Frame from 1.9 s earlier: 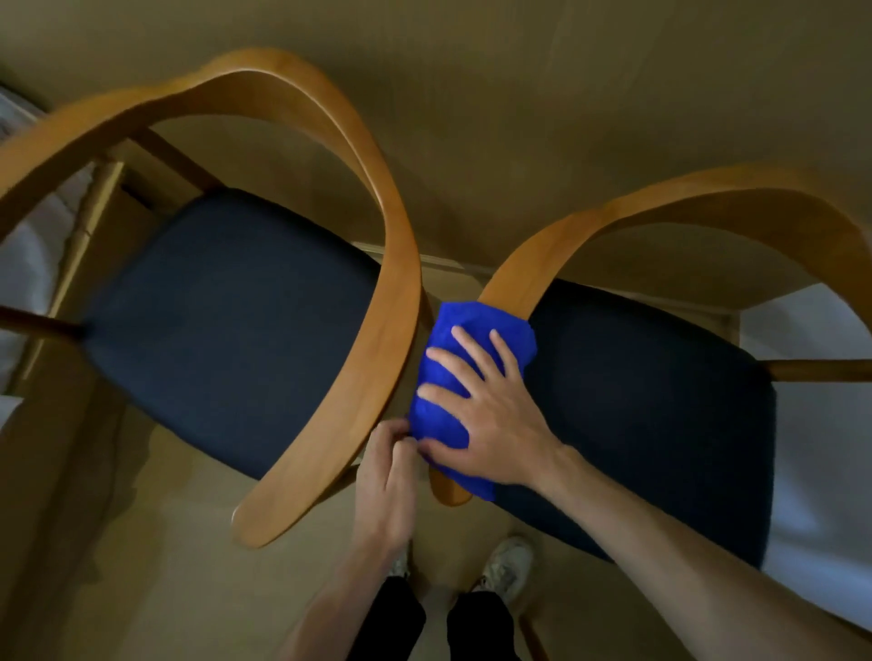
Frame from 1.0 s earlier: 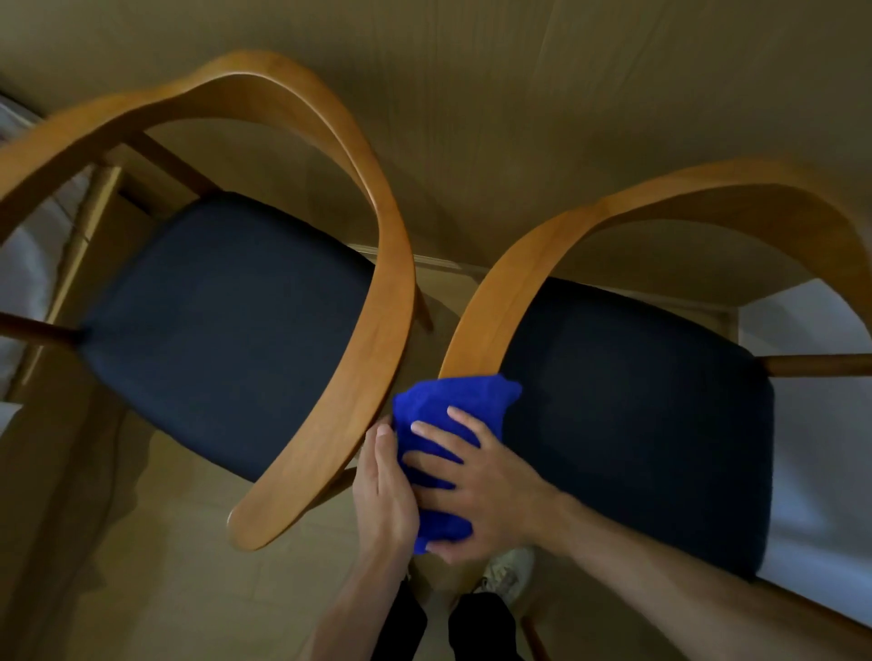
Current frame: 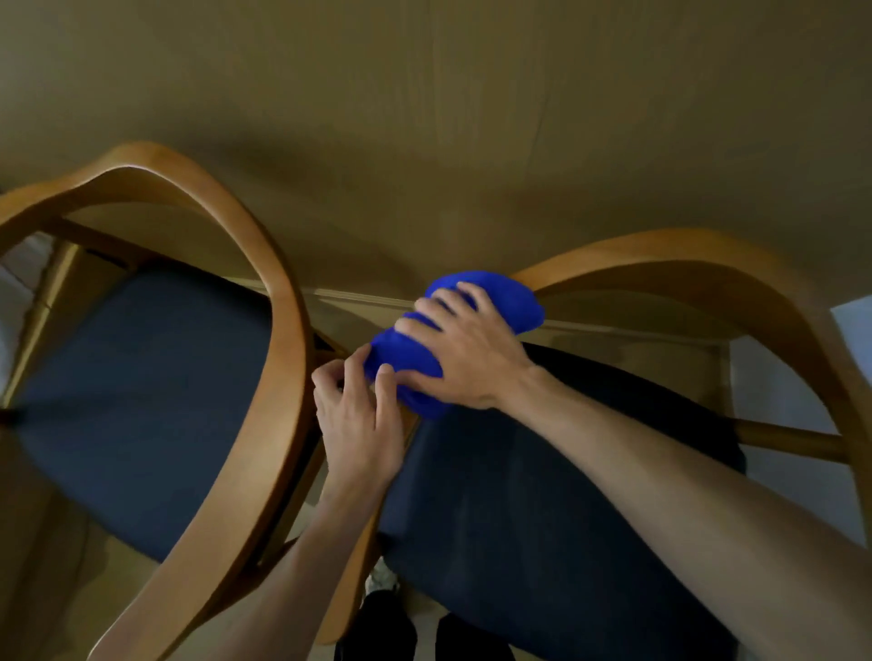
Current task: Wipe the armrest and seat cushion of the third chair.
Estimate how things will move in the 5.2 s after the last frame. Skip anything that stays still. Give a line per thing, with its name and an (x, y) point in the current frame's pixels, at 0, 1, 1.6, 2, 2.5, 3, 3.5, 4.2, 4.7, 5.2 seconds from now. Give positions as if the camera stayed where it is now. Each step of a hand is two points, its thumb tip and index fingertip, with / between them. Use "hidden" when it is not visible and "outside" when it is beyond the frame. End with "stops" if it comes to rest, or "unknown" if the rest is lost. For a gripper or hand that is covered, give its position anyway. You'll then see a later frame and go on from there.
blue cleaning cloth: (452, 334) (667, 259) (728, 277) (858, 435) outside outside outside outside outside (843, 412)
left hand: (380, 364)/(373, 346) (479, 331)/(455, 314) (635, 301)/(649, 223) (796, 365)/outside outside outside (867, 585)/outside outside (853, 645)/outside (711, 423)/(747, 383)
right hand: (400, 372)/(410, 325) (612, 290)/(629, 225) (668, 294)/(705, 224) (807, 409)/outside outside outside outside outside outside (799, 394)/(848, 370)

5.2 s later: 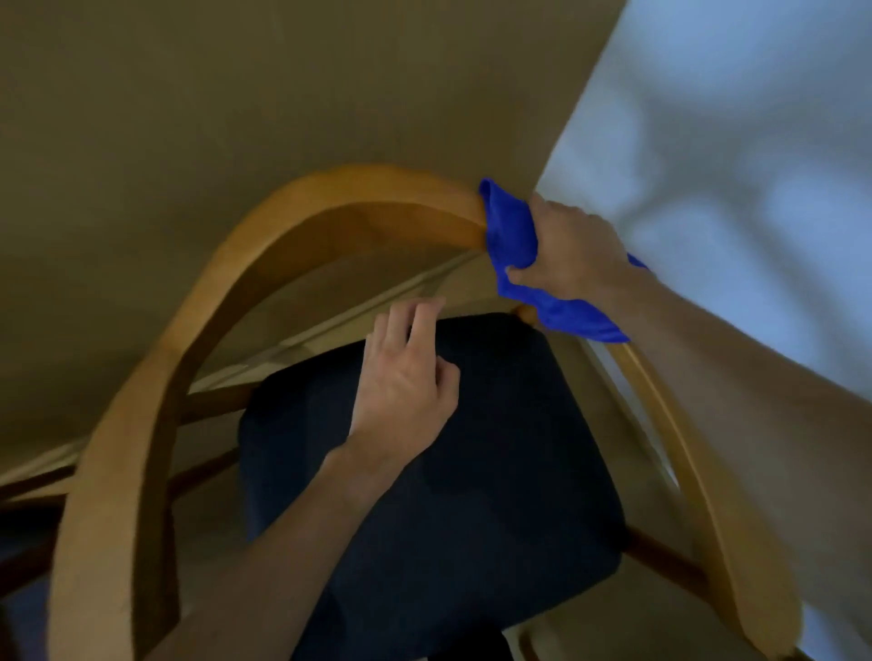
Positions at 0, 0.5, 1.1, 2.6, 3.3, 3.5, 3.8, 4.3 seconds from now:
blue cleaning cloth: (548, 267) (294, 213) (144, 393) outside (318, 214) (423, 212) (583, 290) (742, 556)
left hand: (436, 360)/(440, 304) (228, 351)/(199, 292) (10, 554)/outside outside (218, 346)/(176, 294) (329, 275)/(307, 204) (483, 301)/(489, 231) (679, 498)/(709, 434)
right hand: (509, 274)/(533, 228) (265, 275)/(203, 237) (159, 445)/(72, 450) outside (295, 277)/(255, 203) (387, 243)/(402, 169) (544, 303)/(578, 237) (680, 527)/(788, 491)

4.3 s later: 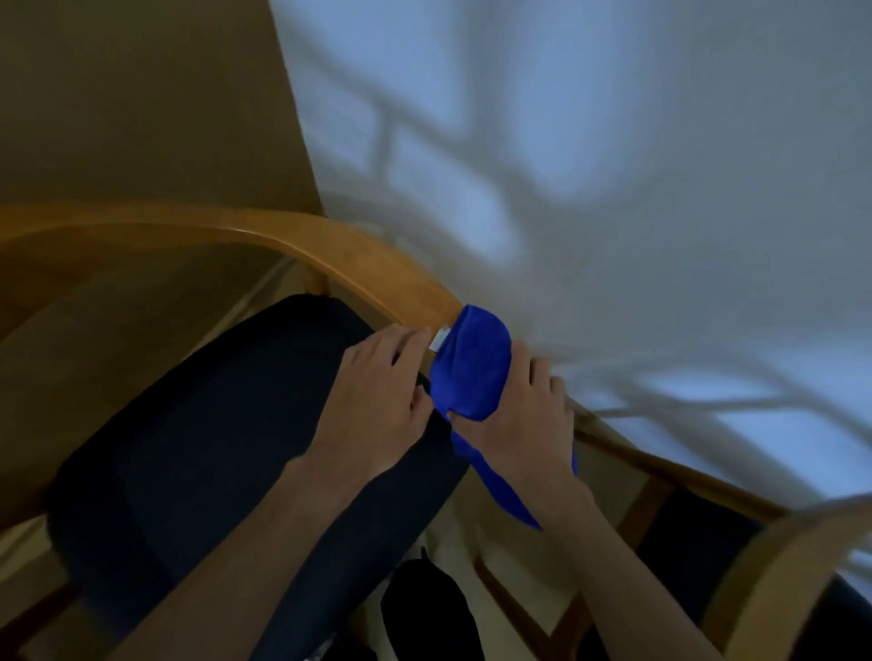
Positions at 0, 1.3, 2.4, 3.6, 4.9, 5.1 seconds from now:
blue cleaning cloth: (496, 406) (240, 489) (238, 422) (301, 491) (162, 398) (218, 492)
left hand: (422, 386)/(425, 326) (237, 512)/(204, 518) (237, 479)/(237, 442) (295, 515)/(269, 468) (136, 431)/(145, 390) (205, 542)/(202, 490)
right hand: (447, 408)/(512, 342) (202, 551)/(229, 398) (304, 447)/(272, 427) (317, 498)/(289, 465) (196, 386)/(171, 385) (243, 475)/(218, 471)

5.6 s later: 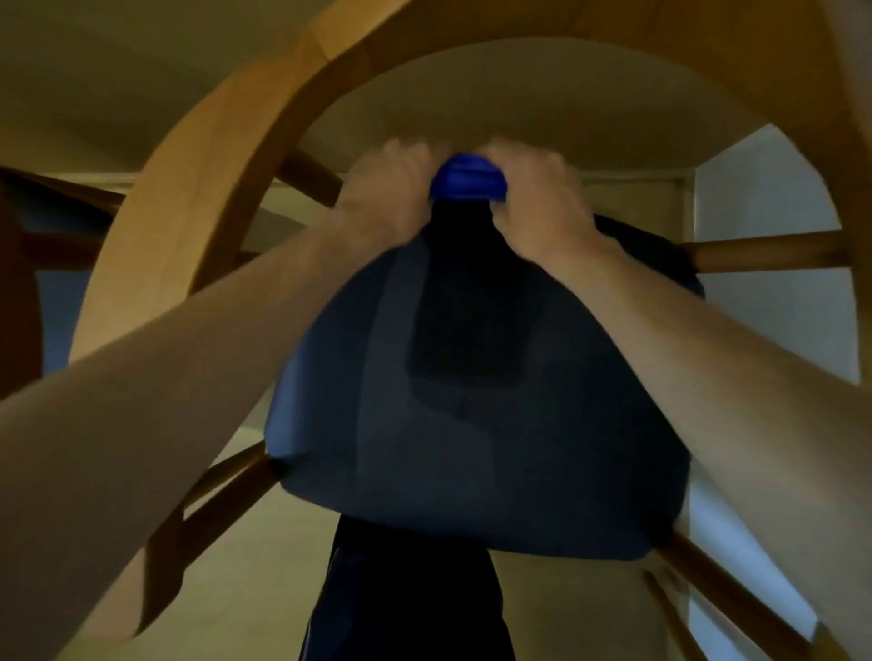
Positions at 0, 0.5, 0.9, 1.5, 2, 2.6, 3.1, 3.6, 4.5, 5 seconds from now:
blue cleaning cloth: (467, 180) (392, 366) (433, 174) (450, 376) (569, 226) (629, 218) (574, 416) (654, 268) (676, 408) (669, 272)
left hand: (419, 192)/(438, 166) (357, 416)/(379, 355) (392, 191)/(422, 152) (420, 402)/(435, 351) (531, 230)/(562, 208) (587, 221)/(618, 194) (520, 458)/(558, 422) (616, 273)/(666, 249) (641, 406)/(664, 391) (627, 256)/(668, 241)
right hand: (496, 200)/(473, 161) (425, 383)/(389, 342) (478, 195)/(442, 160) (493, 384)/(448, 343) (601, 262)/(583, 221) (655, 257)/(655, 197) (591, 446)/(582, 401) (668, 303)/(672, 267) (694, 416)/(702, 400) (685, 309)/(701, 254)

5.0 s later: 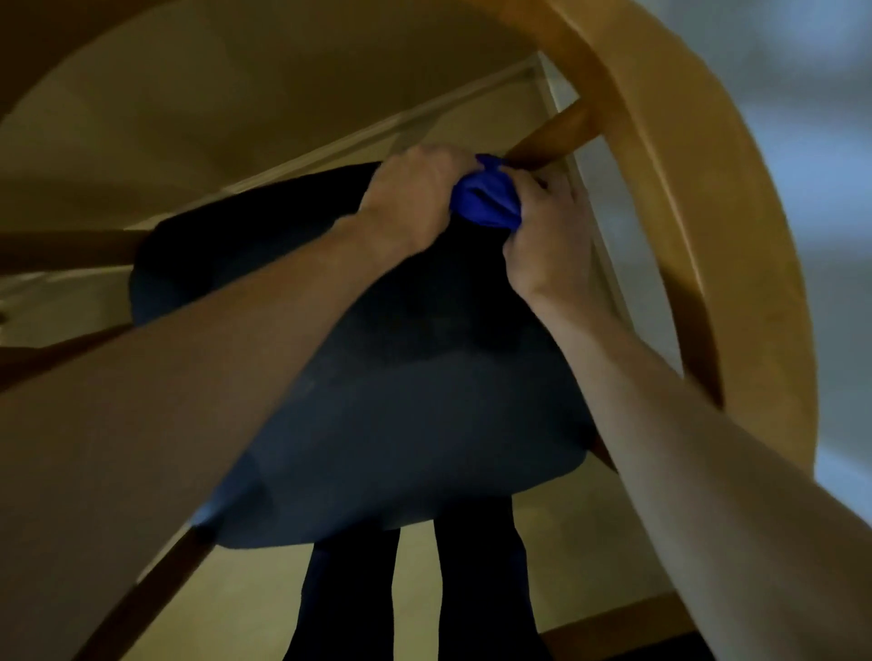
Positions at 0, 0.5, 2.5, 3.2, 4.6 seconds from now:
blue cleaning cloth: (484, 194) (386, 349) (144, 424) (129, 363) (237, 538)
left hand: (433, 195)/(471, 162) (324, 387)/(364, 322) (149, 465)/(121, 426) (115, 402)/(102, 358) (237, 575)/(206, 557)
right hand: (515, 225)/(509, 162) (432, 382)/(413, 324) (141, 410)/(130, 407) (163, 344)/(126, 334) (279, 528)/(191, 512)

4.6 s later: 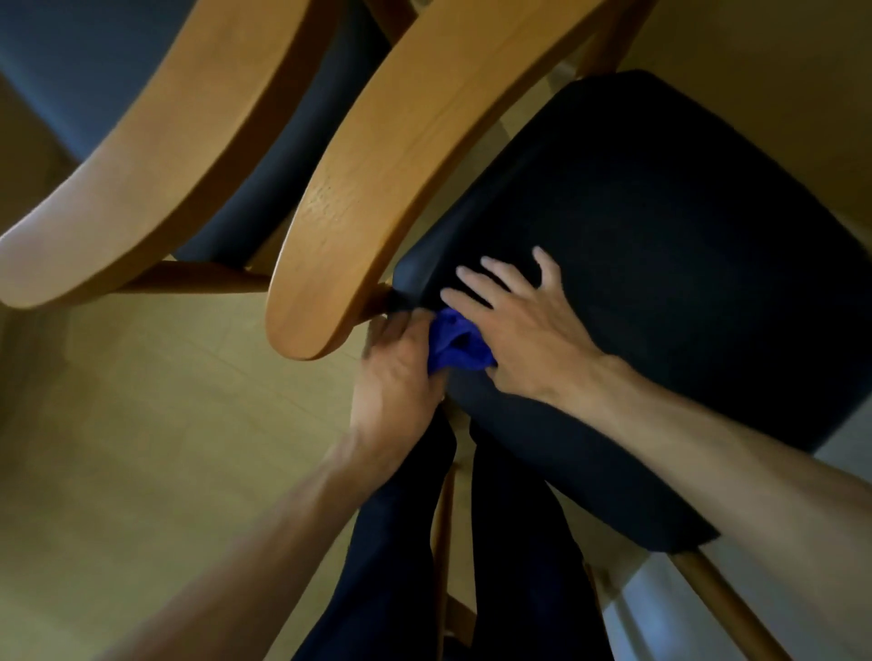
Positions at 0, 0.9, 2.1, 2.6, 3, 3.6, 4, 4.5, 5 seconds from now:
blue cleaning cloth: (458, 341) (419, 315) (590, 110) (553, 240) (622, 166) (716, 200) (490, 393) (523, 348) (789, 336)
left hand: (433, 363)/(432, 329) (366, 318)/(361, 305) (471, 302)/(461, 274) (436, 283)/(437, 244) (450, 280)/(456, 241) (464, 304)/(476, 269) (457, 319)/(469, 284) (465, 330)/(478, 295) (517, 347)/(536, 325)
right hand: (482, 365)/(448, 288) (442, 350)/(409, 312) (615, 135)/(618, 99) (594, 258)/(566, 206) (644, 226)/(625, 183) (729, 244)/(741, 187) (525, 429)/(503, 381) (550, 401)/(540, 364) (789, 380)/(796, 355)

